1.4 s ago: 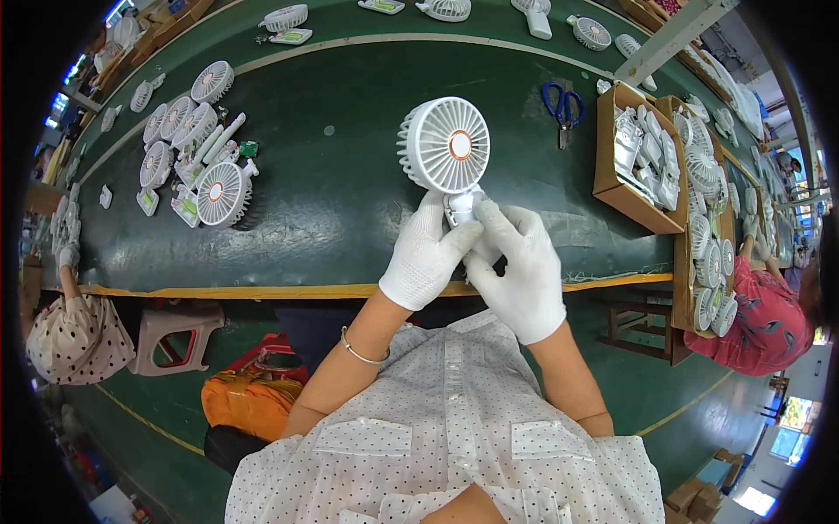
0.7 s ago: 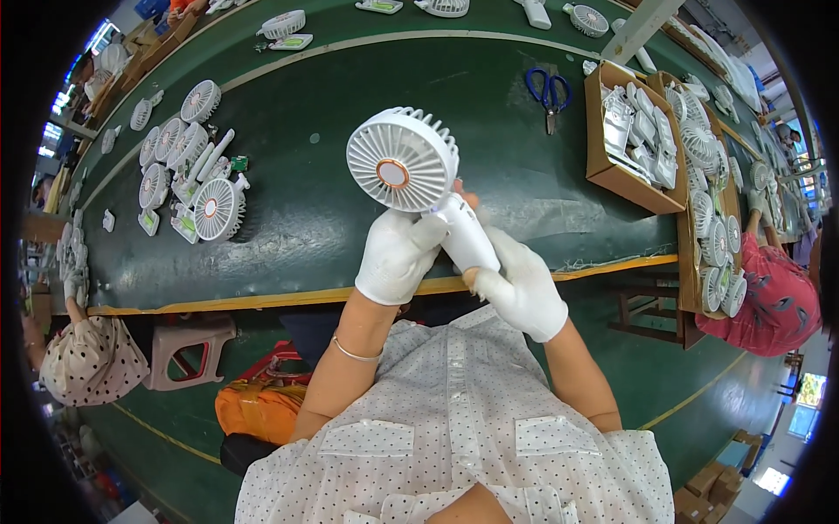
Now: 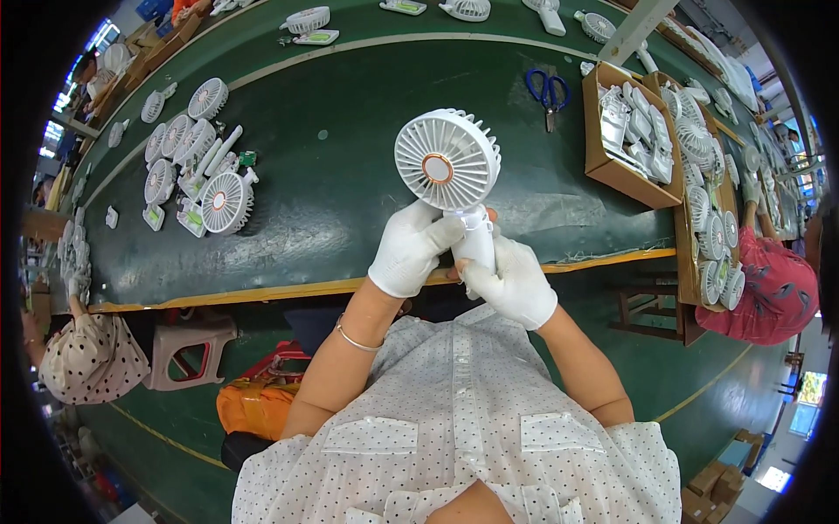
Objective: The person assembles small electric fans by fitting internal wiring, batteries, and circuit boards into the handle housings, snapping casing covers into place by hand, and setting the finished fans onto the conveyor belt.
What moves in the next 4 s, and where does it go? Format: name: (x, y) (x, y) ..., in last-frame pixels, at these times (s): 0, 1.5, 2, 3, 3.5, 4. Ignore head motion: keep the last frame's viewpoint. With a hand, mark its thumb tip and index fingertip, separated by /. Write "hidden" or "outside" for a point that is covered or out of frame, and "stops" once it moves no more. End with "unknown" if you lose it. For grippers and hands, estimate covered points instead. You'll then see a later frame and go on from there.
white handheld fan: (455, 191) (456, 187) (473, 179) (449, 165) (457, 173) (459, 176)
white fan handle cover: (475, 245) (473, 225) (474, 220) (476, 211) (567, 168) (567, 168)
left hand: (462, 217)/(476, 201) (481, 224)/(481, 202) (456, 198)/(468, 201) (425, 152)/(466, 159) (453, 174)/(474, 179) (456, 185)/(475, 189)
right hand: (462, 269)/(461, 268) (452, 238)/(448, 227) (466, 237)/(459, 238) (478, 178)/(485, 156) (484, 201)/(475, 188) (485, 207)/(480, 200)

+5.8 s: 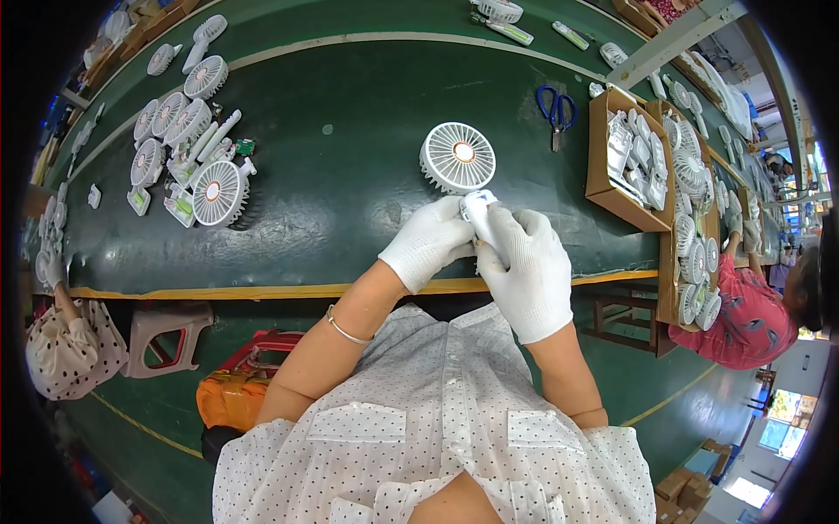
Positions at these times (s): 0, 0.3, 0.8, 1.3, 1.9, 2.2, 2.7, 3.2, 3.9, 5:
white handheld fan: (463, 182) (460, 181) (436, 187) (466, 201) (472, 205) (470, 202) (494, 199) (424, 188) (449, 194) (464, 201)
white fan handle cover: (488, 223) (480, 220) (492, 243) (522, 260) (532, 264) (514, 248) (494, 235) (473, 222) (571, 200) (571, 200)
left hand: (480, 230)/(491, 212) (472, 240)/(482, 213) (462, 214)/(467, 189) (492, 241)/(486, 203) (482, 259)/(486, 215) (492, 255)/(495, 222) (482, 220)/(484, 220) (423, 177)/(460, 184) (437, 187)/(463, 197) (469, 224)/(468, 229)
right hand: (492, 246)/(497, 207) (476, 256)/(486, 210) (487, 269)/(493, 238) (461, 274)/(468, 265) (476, 278)/(459, 267) (450, 260)/(449, 234) (481, 259)/(471, 257) (438, 221)/(456, 188) (475, 228)/(466, 217) (490, 229)/(488, 220)

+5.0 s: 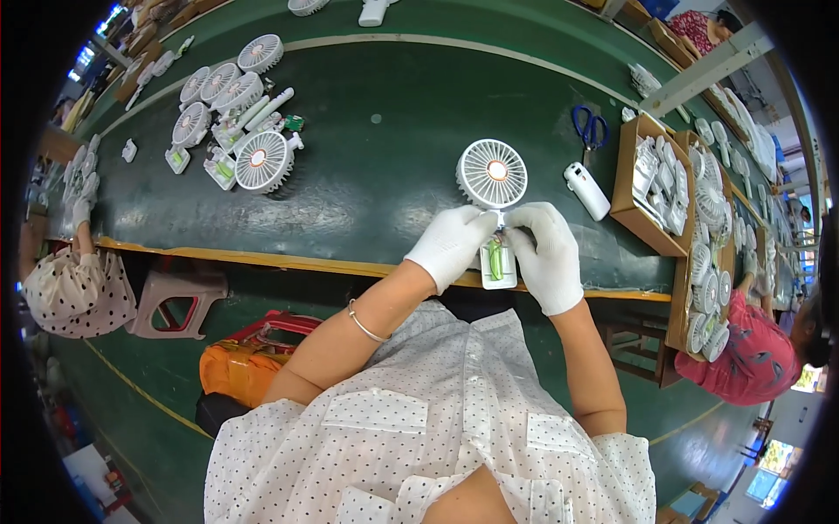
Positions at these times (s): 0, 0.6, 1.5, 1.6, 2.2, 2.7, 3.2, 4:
white handheld fan: (494, 202) (491, 206) (489, 207) (492, 208) (498, 214) (499, 214) (501, 218) (486, 204)
left hand: (497, 224)/(494, 230) (491, 230)/(499, 233) (483, 243)/(484, 227) (489, 241)/(493, 225) (495, 220)/(501, 229) (495, 220)/(502, 227) (496, 235)/(504, 238) (491, 233)/(495, 231)
right hand: (516, 231)/(516, 222) (528, 227)/(525, 217) (510, 238)/(505, 227) (511, 241)/(503, 231) (514, 246)/(510, 234) (521, 243)/(510, 230) (518, 249)/(508, 236) (539, 221)/(551, 200)

